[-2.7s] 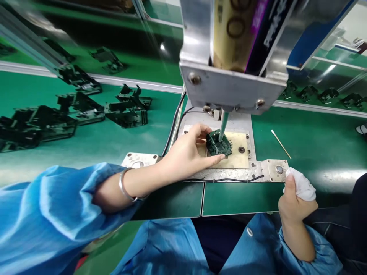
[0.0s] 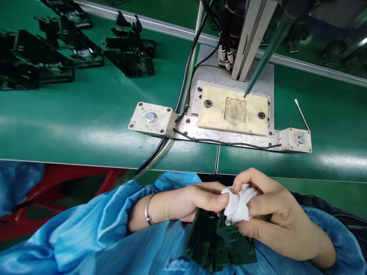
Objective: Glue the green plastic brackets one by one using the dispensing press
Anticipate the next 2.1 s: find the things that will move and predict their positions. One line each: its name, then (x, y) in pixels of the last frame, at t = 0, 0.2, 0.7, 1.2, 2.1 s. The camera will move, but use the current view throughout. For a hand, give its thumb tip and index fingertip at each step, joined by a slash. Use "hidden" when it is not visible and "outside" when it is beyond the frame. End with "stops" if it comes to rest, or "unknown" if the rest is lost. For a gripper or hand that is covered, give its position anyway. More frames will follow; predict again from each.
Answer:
white wiping cloth: (239, 203) (241, 203) (256, 192) (247, 206) (320, 176)
green plastic bracket: (219, 239) (224, 239) (223, 241) (225, 241) (241, 203)
left hand: (235, 204)/(227, 220) (239, 211)/(227, 223) (233, 220)/(247, 228) (238, 237)/(236, 235) (240, 253)/(250, 171)
right hand: (231, 222)/(245, 240) (223, 213)/(234, 228) (253, 190)/(270, 197) (234, 217)/(242, 215) (328, 173)/(324, 162)

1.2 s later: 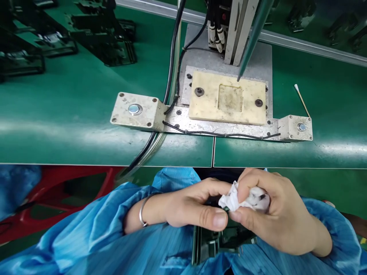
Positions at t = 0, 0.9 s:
white wiping cloth: (244, 199) (322, 164)
green plastic bracket: (221, 237) (236, 198)
left hand: (234, 234)/(233, 229) (236, 250)/(244, 163)
right hand: (231, 211)/(239, 210) (332, 161)/(327, 149)

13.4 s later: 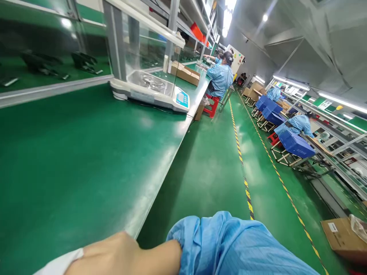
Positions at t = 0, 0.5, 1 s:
white wiping cloth: hidden outside (109, 246)

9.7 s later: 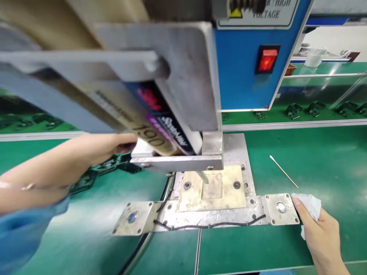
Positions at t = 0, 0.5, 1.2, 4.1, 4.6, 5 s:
green plastic bracket: hidden (172, 250) (212, 189) (211, 192) stops

